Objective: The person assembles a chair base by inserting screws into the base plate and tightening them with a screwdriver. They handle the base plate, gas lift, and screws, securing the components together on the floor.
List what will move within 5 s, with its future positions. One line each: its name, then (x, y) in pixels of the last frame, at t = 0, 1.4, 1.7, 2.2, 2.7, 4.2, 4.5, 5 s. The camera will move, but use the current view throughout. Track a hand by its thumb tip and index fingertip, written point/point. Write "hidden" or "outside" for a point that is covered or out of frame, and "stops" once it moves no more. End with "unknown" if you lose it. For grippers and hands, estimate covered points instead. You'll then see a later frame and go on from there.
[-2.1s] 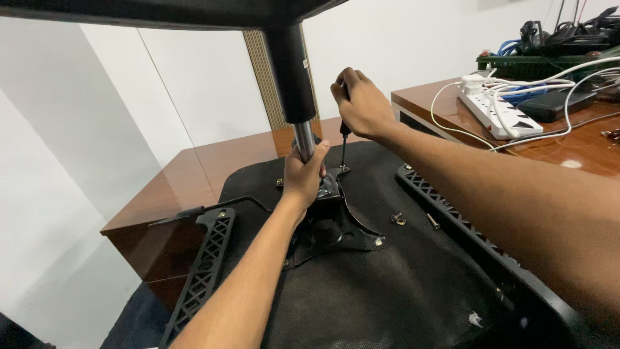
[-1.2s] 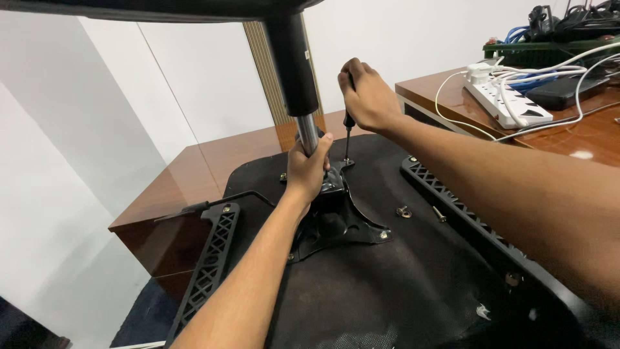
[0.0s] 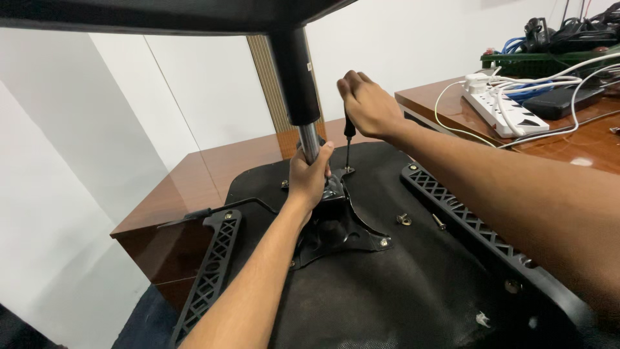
right hand: (343, 83)/(347, 87) (348, 97)/(351, 90) (340, 91)/(341, 82) (344, 94)/(346, 95) (328, 87)/(324, 94) (336, 94)/(337, 86) (342, 96)/(345, 92) (338, 92)/(348, 94)

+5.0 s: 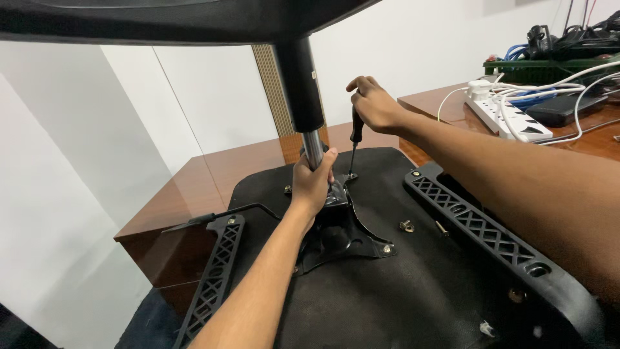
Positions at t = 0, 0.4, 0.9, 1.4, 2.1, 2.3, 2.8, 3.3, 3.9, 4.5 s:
right hand: (342, 98)/(352, 99) (344, 99)/(343, 94) (347, 107)/(359, 108) (338, 103)/(340, 96) (347, 93)/(355, 96) (350, 103)/(350, 96) (349, 105)/(352, 102) (341, 106)/(345, 96) (351, 106)/(358, 101) (353, 112)/(365, 112)

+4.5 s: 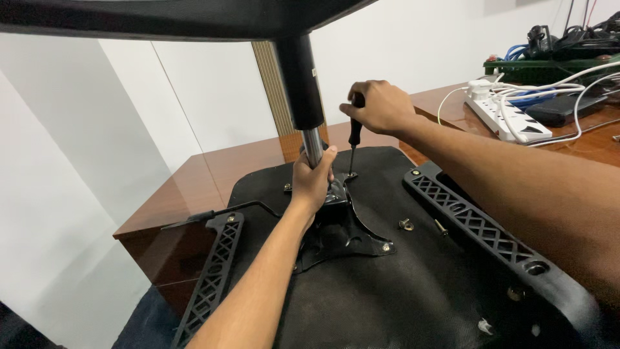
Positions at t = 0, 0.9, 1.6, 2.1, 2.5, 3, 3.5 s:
black-handled screwdriver: (356, 131) (383, 197) (387, 217) stops
left hand: (333, 148)/(326, 168) (325, 181)/(309, 159) (308, 247)/(272, 200) (315, 254)/(280, 203) (315, 255)/(283, 202) (316, 255)/(277, 204) (314, 247)/(272, 198)
right hand: (354, 111)/(366, 111) (388, 202)/(397, 203) (360, 219)/(384, 158) (368, 229)/(393, 168) (363, 237)/(389, 174) (362, 244)/(384, 172) (360, 241)/(386, 173)

